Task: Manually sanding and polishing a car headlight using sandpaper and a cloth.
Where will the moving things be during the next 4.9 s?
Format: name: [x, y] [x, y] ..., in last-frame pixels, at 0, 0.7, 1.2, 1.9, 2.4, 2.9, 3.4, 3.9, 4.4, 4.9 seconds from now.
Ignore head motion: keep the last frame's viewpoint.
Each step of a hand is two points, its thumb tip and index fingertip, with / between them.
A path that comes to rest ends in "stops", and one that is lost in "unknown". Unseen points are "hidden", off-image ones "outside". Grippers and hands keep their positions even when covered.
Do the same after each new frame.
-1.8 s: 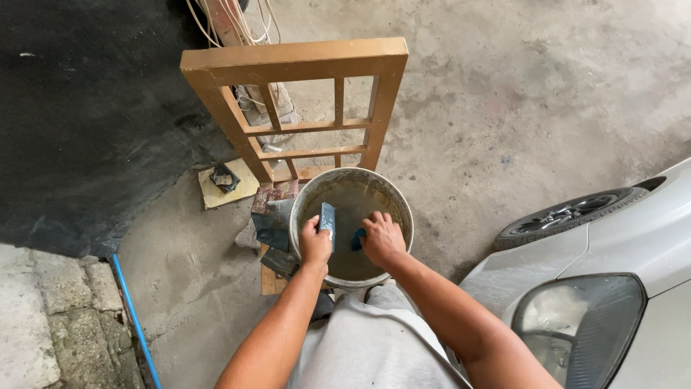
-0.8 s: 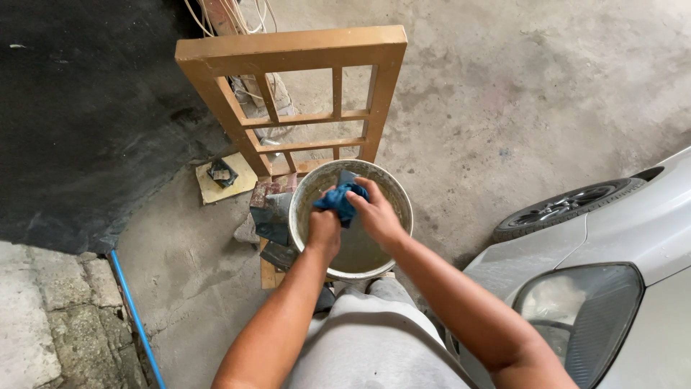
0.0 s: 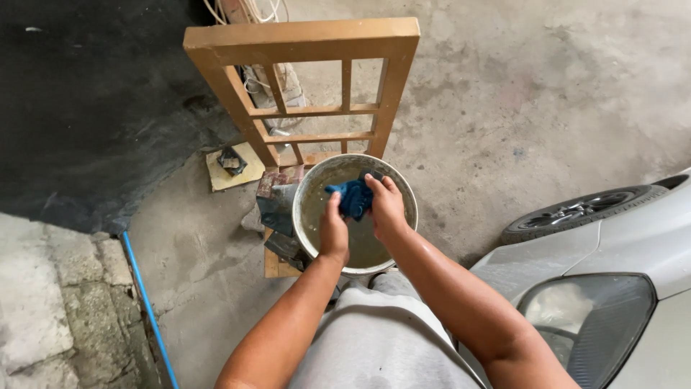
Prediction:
blue cloth: [352, 199] [357, 191] [402, 217] outside outside outside outside outside outside outside
dark gray sandpaper block: [374, 178] [377, 192] [424, 214] outside outside outside outside outside outside outside
left hand: [331, 198]/[342, 194] [364, 191]/[359, 182] [405, 209]/[408, 201] outside outside outside outside outside outside outside
right hand: [368, 175]/[370, 180] [379, 186]/[378, 189] [423, 218]/[418, 210] outside outside outside outside outside outside outside

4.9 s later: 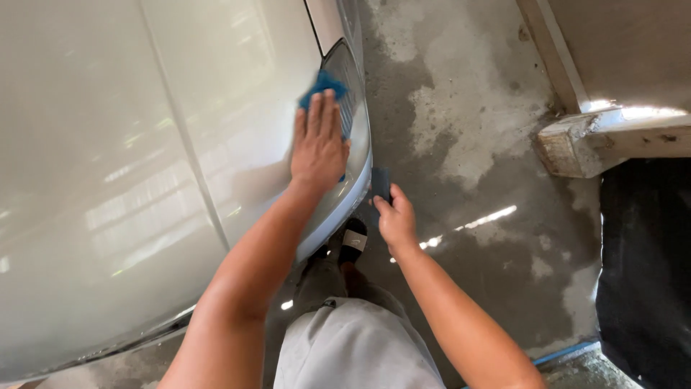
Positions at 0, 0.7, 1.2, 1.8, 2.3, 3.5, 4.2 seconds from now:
blue cloth: [326, 95] [333, 84] [285, 147] [248, 74] [252, 63] [283, 74] [285, 72]
dark gray sandpaper block: [381, 186] [383, 193] [348, 122] [333, 80] [330, 88] [342, 68] [331, 142]
left hand: [346, 139]/[325, 101] [336, 128]/[340, 87] [270, 180]/[280, 146] [261, 118]/[250, 77] [265, 116]/[257, 74] [296, 124]/[282, 81] [294, 125]/[283, 83]
right hand: [375, 198]/[373, 188] [381, 202]/[388, 186] [351, 134]/[354, 109] [328, 105]/[336, 81] [327, 109]/[324, 79] [343, 82]/[342, 54] [327, 158]/[321, 134]

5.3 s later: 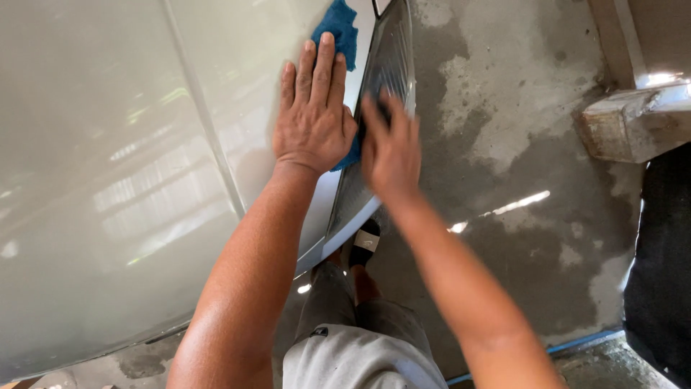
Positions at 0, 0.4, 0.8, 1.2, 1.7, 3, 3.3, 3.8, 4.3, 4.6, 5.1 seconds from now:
blue cloth: [340, 39] [342, 37] [341, 38] [341, 37] [341, 38] [342, 39] [342, 39] [342, 39] [341, 37] [341, 37] [356, 29]
dark gray sandpaper block: [383, 110] [398, 27] [382, 153] [385, 131] [400, 81] [379, 142] [389, 64] [393, 52] [395, 38] [379, 154] [398, 165]
left hand: [345, 108]/[335, 54] [345, 107]/[337, 53] [345, 107]/[337, 53] [345, 107]/[337, 53] [345, 107]/[337, 53] [344, 107]/[336, 53] [344, 109]/[336, 54] [344, 109]/[336, 54] [344, 107]/[336, 52] [344, 109]/[336, 54] [358, 110]/[354, 49]
right hand: [373, 132]/[368, 97] [402, 48]/[399, 6] [384, 170]/[376, 145] [385, 153]/[378, 126] [400, 105]/[399, 71] [378, 164]/[365, 134] [388, 98]/[383, 58] [388, 82]/[386, 40] [389, 76]/[386, 31] [378, 170]/[367, 138] [399, 170]/[407, 144]

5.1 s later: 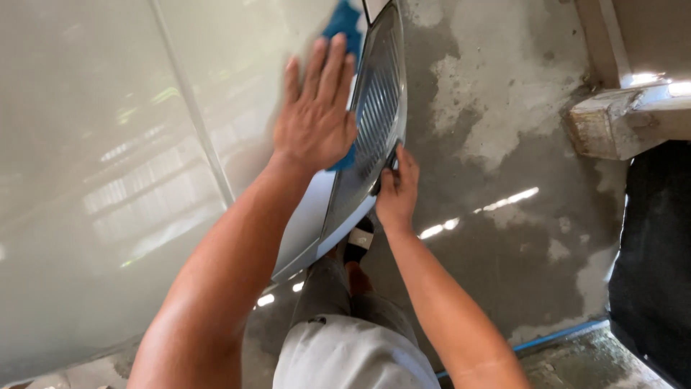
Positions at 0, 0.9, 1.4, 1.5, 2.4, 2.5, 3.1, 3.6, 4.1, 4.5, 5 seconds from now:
blue cloth: [347, 35] [365, 89] [260, 103] [258, 104] [297, 179] stops
dark gray sandpaper block: [389, 166] [413, 198] [345, 204] [341, 205] [361, 142] [361, 146] [362, 146] [366, 183] [349, 202] [340, 227] [350, 214]
left hand: [350, 114]/[345, 54] [339, 125]/[353, 88] [263, 142]/[245, 101] [263, 143]/[245, 102] [273, 145]/[249, 106] stops
right hand: [389, 172]/[398, 146] [413, 199]/[421, 175] [334, 220]/[335, 198] [336, 221]/[334, 198] [346, 165]/[348, 138] [348, 166]/[348, 138] [352, 169]/[352, 143] [356, 198]/[361, 176] [343, 222]/[347, 201] [337, 227]/[350, 209] [350, 217]/[365, 197]

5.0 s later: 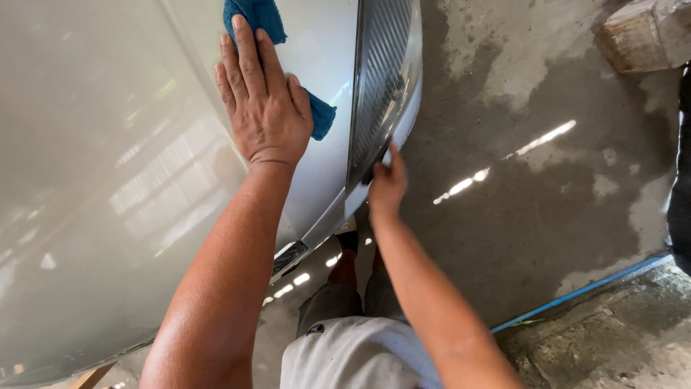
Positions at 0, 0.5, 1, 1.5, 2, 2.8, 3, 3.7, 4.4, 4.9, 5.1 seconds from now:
blue cloth: [321, 115] [324, 114] [322, 114] [266, 23] [266, 24] outside outside outside outside stops
dark gray sandpaper block: [379, 164] [396, 137] [414, 73] [416, 33] [390, 77] [455, 44] [479, 74] outside outside outside [425, 38]
left hand: [289, 74]/[256, 29] [290, 73]/[256, 26] [289, 75]/[258, 30] [292, 77]/[259, 32] [297, 80]/[264, 35] [408, 38]/outside outside outside outside outside outside
right hand: [379, 168]/[392, 143] [393, 140]/[407, 115] [407, 93]/[421, 58] [415, 56]/[415, 18] [388, 103]/[380, 66] [457, 42]/[465, 4] [478, 68]/[482, 38] [424, 19]/outside outside outside [429, 37]/[421, 19]

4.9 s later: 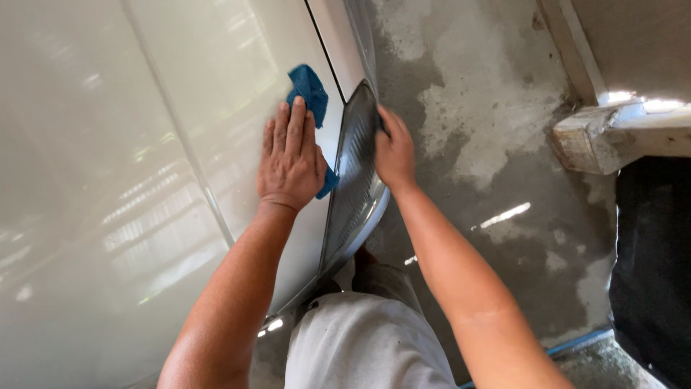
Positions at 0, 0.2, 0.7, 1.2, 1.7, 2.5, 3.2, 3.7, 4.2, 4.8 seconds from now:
dark gray sandpaper block: [380, 122] [389, 157] [389, 151] [385, 148] [388, 159] [391, 161] [383, 126] [387, 145] [392, 178] [390, 158]
right hand: [383, 135]/[381, 108] [392, 158]/[388, 142] [393, 149]/[388, 134] [388, 157]/[389, 134] [390, 160]/[386, 139] [393, 155]/[386, 138] [389, 129]/[380, 113] [392, 145]/[385, 129] [396, 174]/[391, 159] [394, 161]/[389, 143]

